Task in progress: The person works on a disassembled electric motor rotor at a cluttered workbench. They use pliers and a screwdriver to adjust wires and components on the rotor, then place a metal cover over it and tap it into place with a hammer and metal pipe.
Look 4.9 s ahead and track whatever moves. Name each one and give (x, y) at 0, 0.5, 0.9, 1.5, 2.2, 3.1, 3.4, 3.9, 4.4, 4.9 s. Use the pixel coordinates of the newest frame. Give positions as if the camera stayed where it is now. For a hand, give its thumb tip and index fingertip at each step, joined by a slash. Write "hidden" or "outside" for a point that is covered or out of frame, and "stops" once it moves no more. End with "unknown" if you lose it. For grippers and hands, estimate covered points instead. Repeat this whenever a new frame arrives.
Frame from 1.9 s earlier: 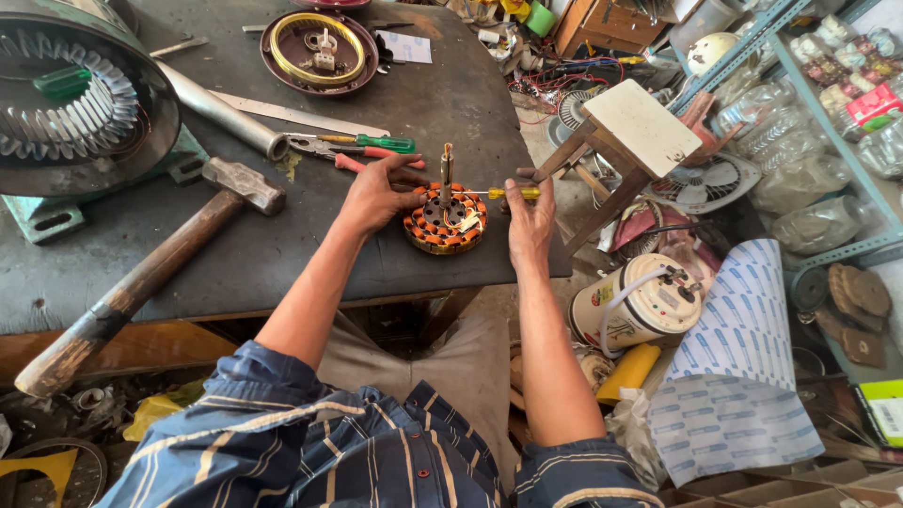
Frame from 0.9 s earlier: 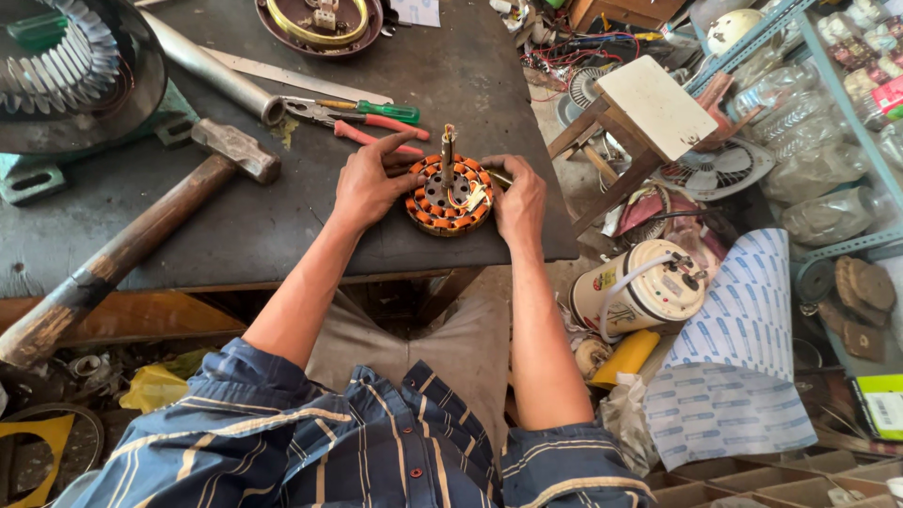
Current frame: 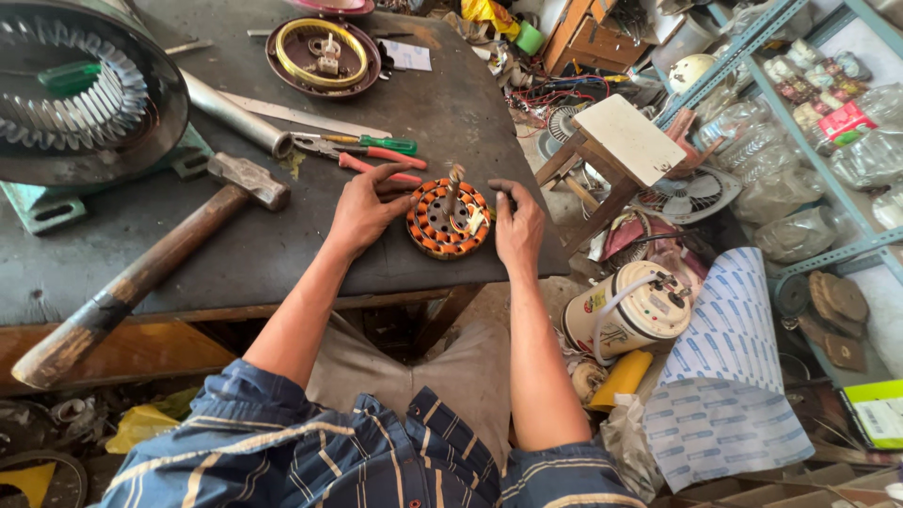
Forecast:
right hand: (501, 192)/(496, 182) (442, 272)/(476, 224) (450, 260)/(476, 219) (415, 235)/(432, 216) (422, 222)/(428, 222) (424, 222)/(434, 223) (440, 225)/(436, 205) (437, 230)/(430, 212) stops

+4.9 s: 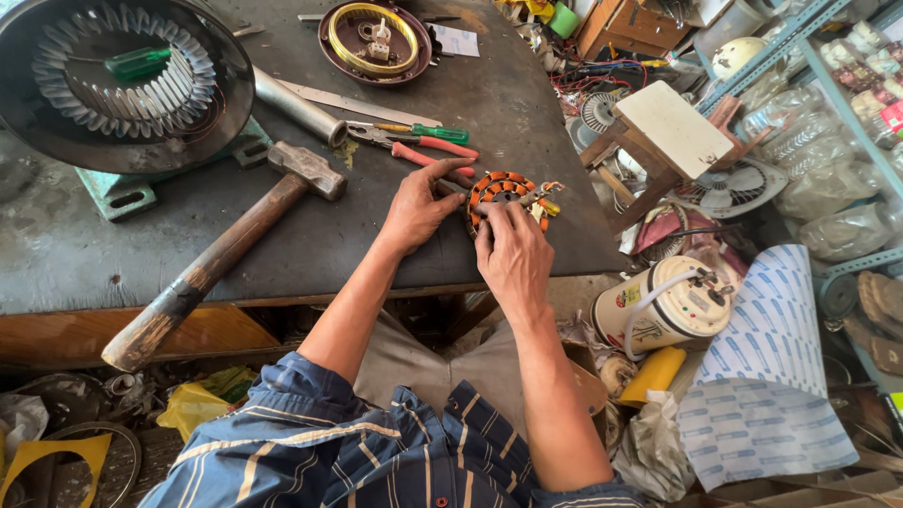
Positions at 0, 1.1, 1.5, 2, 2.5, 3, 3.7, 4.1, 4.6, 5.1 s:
copper-wound motor rotor with shaft: (505, 199) (501, 211) (494, 211) (503, 213) (471, 214) (456, 210) (452, 208) (418, 173) (431, 175) (466, 190)
left hand: (463, 199)/(472, 160) (495, 194)/(483, 145) (434, 168)/(441, 131) (513, 198)/(485, 132) (451, 154)/(474, 155) (431, 148)/(464, 156) (424, 149)/(456, 156) (374, 127)/(451, 133) (385, 133)/(429, 137) (426, 156)/(448, 146)
right hand: (484, 222)/(480, 208) (474, 246)/(552, 198) (471, 249)/(544, 203) (470, 248)/(548, 203) (511, 248)/(552, 206) (511, 246)/(538, 212) (502, 247)/(522, 220) (504, 250)/(519, 223) (435, 243)/(508, 176) (462, 217)/(501, 152)

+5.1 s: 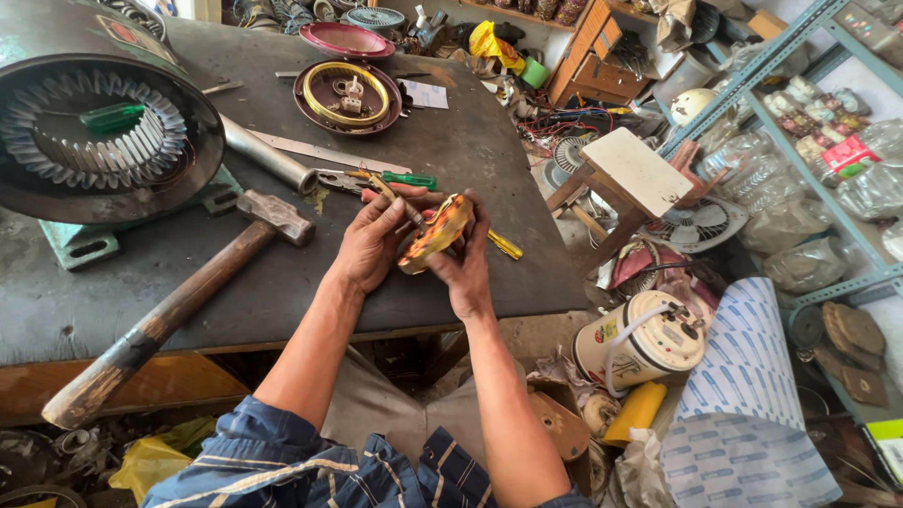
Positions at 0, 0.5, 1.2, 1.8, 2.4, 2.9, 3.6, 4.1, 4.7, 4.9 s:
copper-wound motor rotor with shaft: (436, 233) (438, 232) (437, 230) (435, 234) (426, 238) (418, 242) (420, 255) stops
left hand: (397, 201)/(418, 191) (404, 211)/(419, 197) (399, 203)/(420, 198) (399, 204)/(419, 202) (392, 194)/(425, 186) (385, 190)/(421, 178) (396, 201)/(420, 191) (393, 209)/(416, 188) (384, 224)/(412, 182) (383, 222)/(405, 180)
right hand: (432, 259)/(470, 196) (484, 220)/(437, 206) (484, 212)/(426, 211) (482, 204)/(419, 215) (467, 205)/(411, 228) (459, 230)/(434, 208) (439, 272)/(464, 204) (437, 281)/(454, 202) (429, 293)/(437, 210) (417, 303)/(440, 210)

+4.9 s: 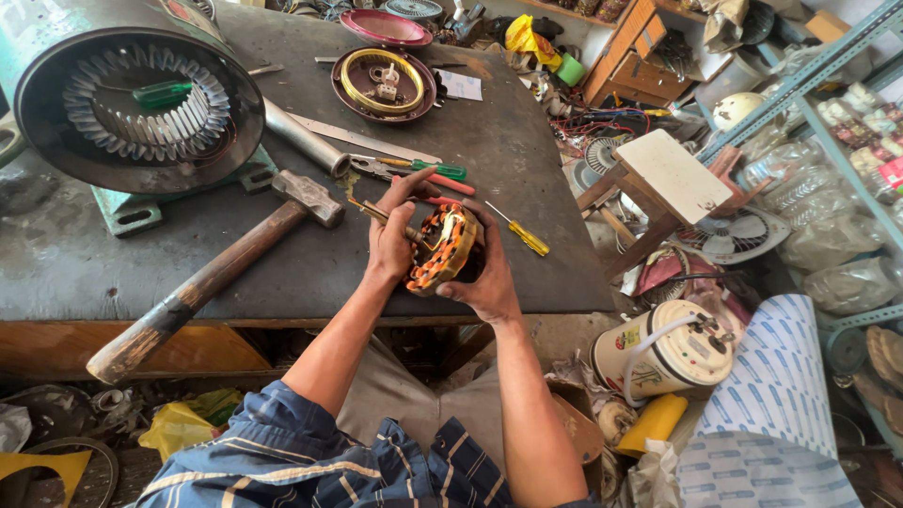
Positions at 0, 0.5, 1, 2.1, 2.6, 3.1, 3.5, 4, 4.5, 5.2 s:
left hand: (410, 210)/(434, 169) (408, 201)/(432, 179) (399, 208)/(425, 174) (404, 207)/(433, 182) (426, 209)/(440, 181) (425, 213)/(439, 182) (415, 212)/(433, 179) (425, 224)/(444, 176) (419, 220)/(428, 166) (360, 63)/(358, 50)
right hand: (439, 293)/(467, 202) (408, 300)/(474, 198) (418, 298)/(462, 194) (410, 304)/(467, 201) (414, 298)/(474, 199) (414, 288)/(476, 192) (410, 289)/(476, 190) (502, 251)/(483, 198) (415, 298)/(473, 191) (409, 296)/(478, 209)

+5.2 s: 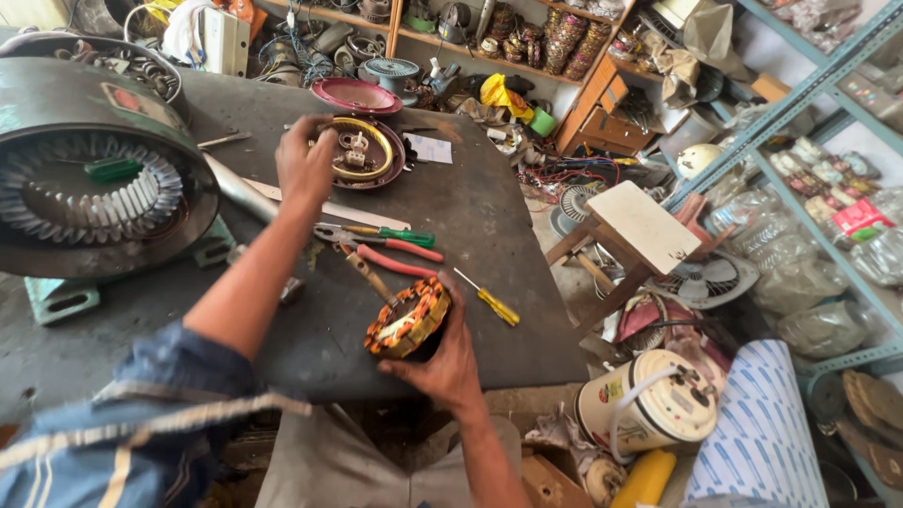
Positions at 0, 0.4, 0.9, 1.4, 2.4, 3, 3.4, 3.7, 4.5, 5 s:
copper-wound motor rotor with shaft: (408, 317) (404, 335) (403, 340) (460, 313) (462, 289) (464, 287) (454, 288) (463, 290) (489, 294) hidden
maroon domed motor cover: (357, 96) (355, 101) (354, 101) (382, 83) (393, 242) (409, 247) (407, 246) (410, 251) (466, 275) (448, 288)
left hand: (330, 129)/(329, 116) (347, 99)/(306, 85) (327, 100)/(289, 55) (327, 67)/outside (364, 194)/(397, 130) (391, 201)/(426, 142) (392, 202)/(420, 141) (404, 207)/(431, 151) (459, 235)/(472, 175) (402, 269)/(420, 260)
right hand: (376, 369)/(448, 273) (373, 391)/(441, 288) (373, 378)/(444, 293) (441, 345)/(496, 288) (431, 319)/(497, 258) (431, 317)/(502, 260) (417, 322)/(492, 262) (438, 318)/(499, 259) (467, 310)/(513, 260) (468, 331)/(480, 269)

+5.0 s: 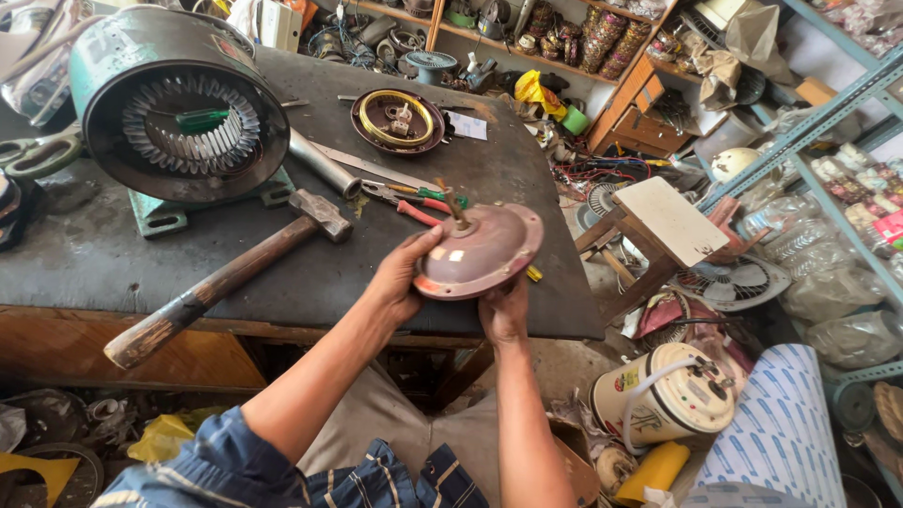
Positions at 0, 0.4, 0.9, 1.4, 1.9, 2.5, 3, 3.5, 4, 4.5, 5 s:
maroon domed motor cover: (477, 250) (444, 258) (439, 261) (443, 266) (464, 262) (446, 264) (454, 261) (453, 262) (453, 263) (453, 263) (446, 267)
steel pipe: (317, 161) (317, 161) (317, 161) (317, 161) (324, 166) (365, 152) (531, 104) (503, 127) (502, 133) (475, 177) (461, 173)
left hand: (436, 230)/(451, 227) (423, 246)/(390, 216) (427, 252)/(384, 222) (430, 260)/(392, 225) (428, 258)/(419, 258) (436, 250)/(405, 220) (437, 250)/(404, 217) (433, 250)/(401, 218) (433, 252)/(402, 219) (436, 243)/(404, 211) (490, 211)/(471, 176)
right hand: (493, 291)/(507, 239) (503, 258)/(495, 238) (493, 262)/(487, 243) (478, 275)/(474, 253) (350, 201)/(347, 199) (377, 156)/(387, 120) (569, 4)/outside (529, 49)/(552, 45) (539, 52)/(562, 44) (484, 114)/(506, 111) (447, 115)/(481, 95)

